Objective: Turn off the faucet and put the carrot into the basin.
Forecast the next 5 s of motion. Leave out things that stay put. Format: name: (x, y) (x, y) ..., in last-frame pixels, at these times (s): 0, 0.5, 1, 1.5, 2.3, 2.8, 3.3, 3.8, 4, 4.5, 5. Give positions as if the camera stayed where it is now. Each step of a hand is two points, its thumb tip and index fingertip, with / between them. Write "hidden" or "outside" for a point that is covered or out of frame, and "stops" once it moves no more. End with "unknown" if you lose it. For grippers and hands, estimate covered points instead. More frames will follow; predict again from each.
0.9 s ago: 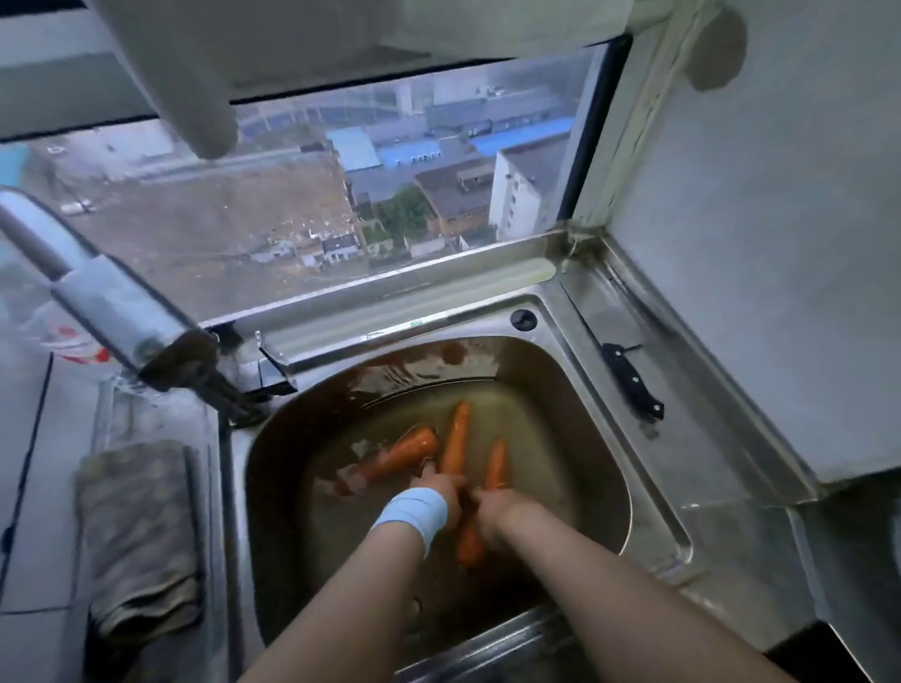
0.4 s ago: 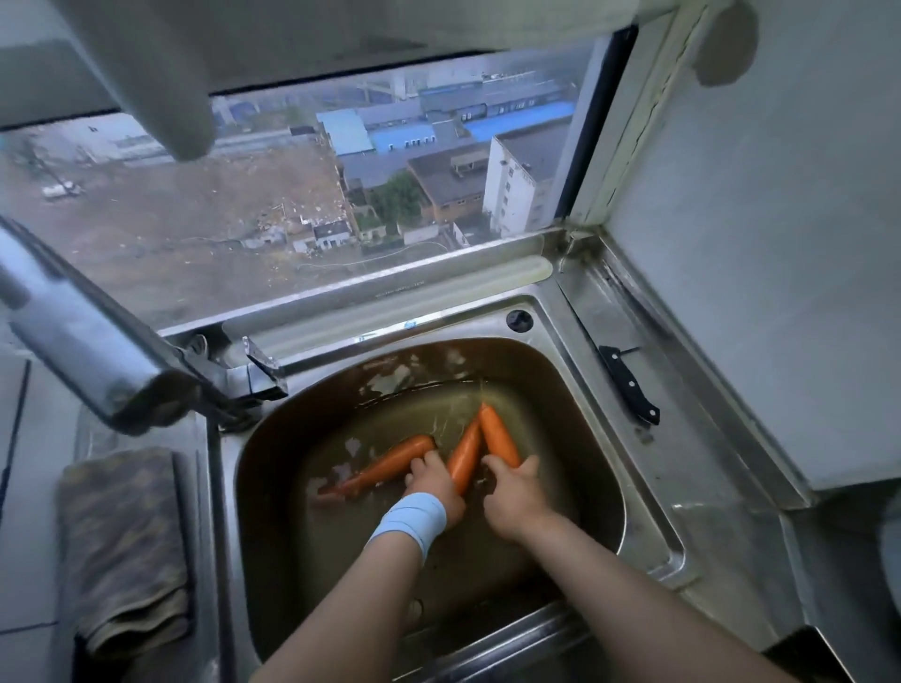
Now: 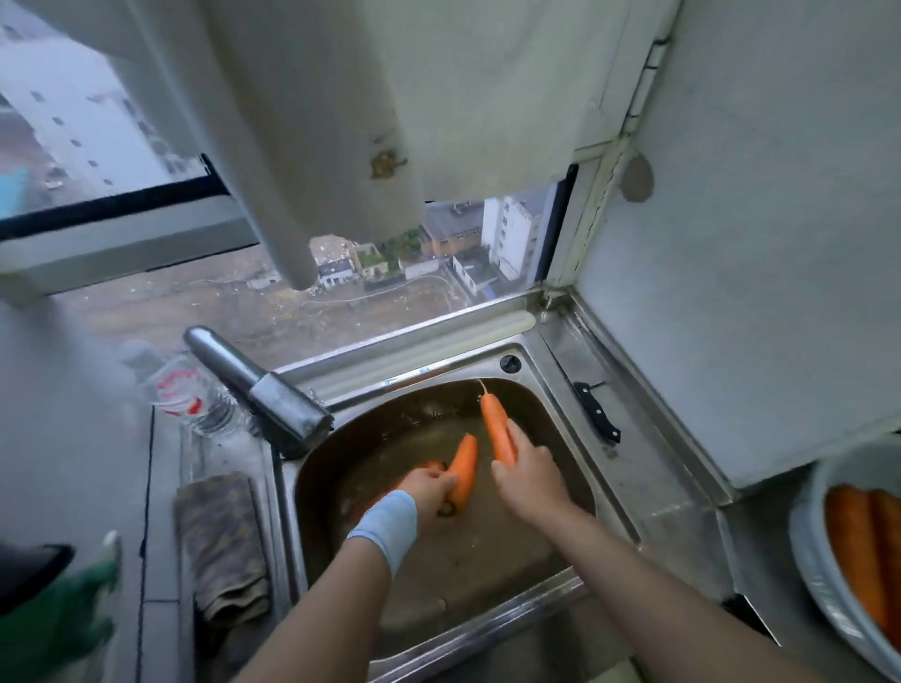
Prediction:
orange carrot: (460, 473) (434, 481) (439, 499) (739, 563) (876, 531) (857, 543) stops
orange carrot: (500, 437) (510, 522) (513, 551) (798, 584) outside stops
orange carrot: (391, 490) (391, 490) (391, 490) (391, 490) (391, 490) (391, 490) (391, 490) (408, 511) (424, 503) (485, 453) (525, 510)
left hand: (459, 481)/(444, 474) (443, 478)/(425, 501) (448, 495)/(430, 489) (758, 622)/(756, 603) outside/(881, 511) (682, 497)/(670, 489) (439, 511)/(444, 493) (410, 513)/(416, 499) (430, 514)/(420, 511) (498, 472)/(482, 464) (492, 476)/(481, 464)
right hand: (490, 460)/(508, 412) (494, 493)/(499, 511) (493, 523)/(507, 543) (792, 580)/(787, 592) outside (722, 509)/(700, 490) (473, 518)/(461, 504) (434, 519)/(439, 501) (446, 524)/(456, 510) (487, 486)/(483, 488) (503, 473)/(522, 509)

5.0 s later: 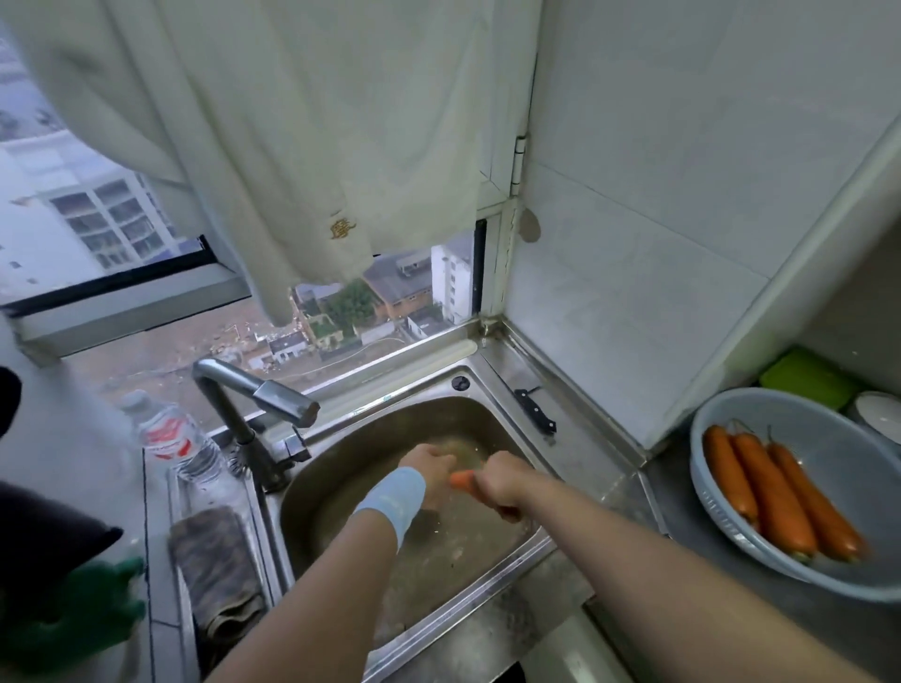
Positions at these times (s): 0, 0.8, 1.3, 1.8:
orange carrot: (484, 494) (496, 493) (766, 509) (823, 495)
left hand: (451, 461)/(442, 458) (515, 494)/(508, 492) (787, 507)/(750, 480) outside/(833, 444)
right hand: (458, 455)/(478, 484) (496, 498)/(499, 520) (759, 519)/(744, 499) (848, 491)/(832, 497)

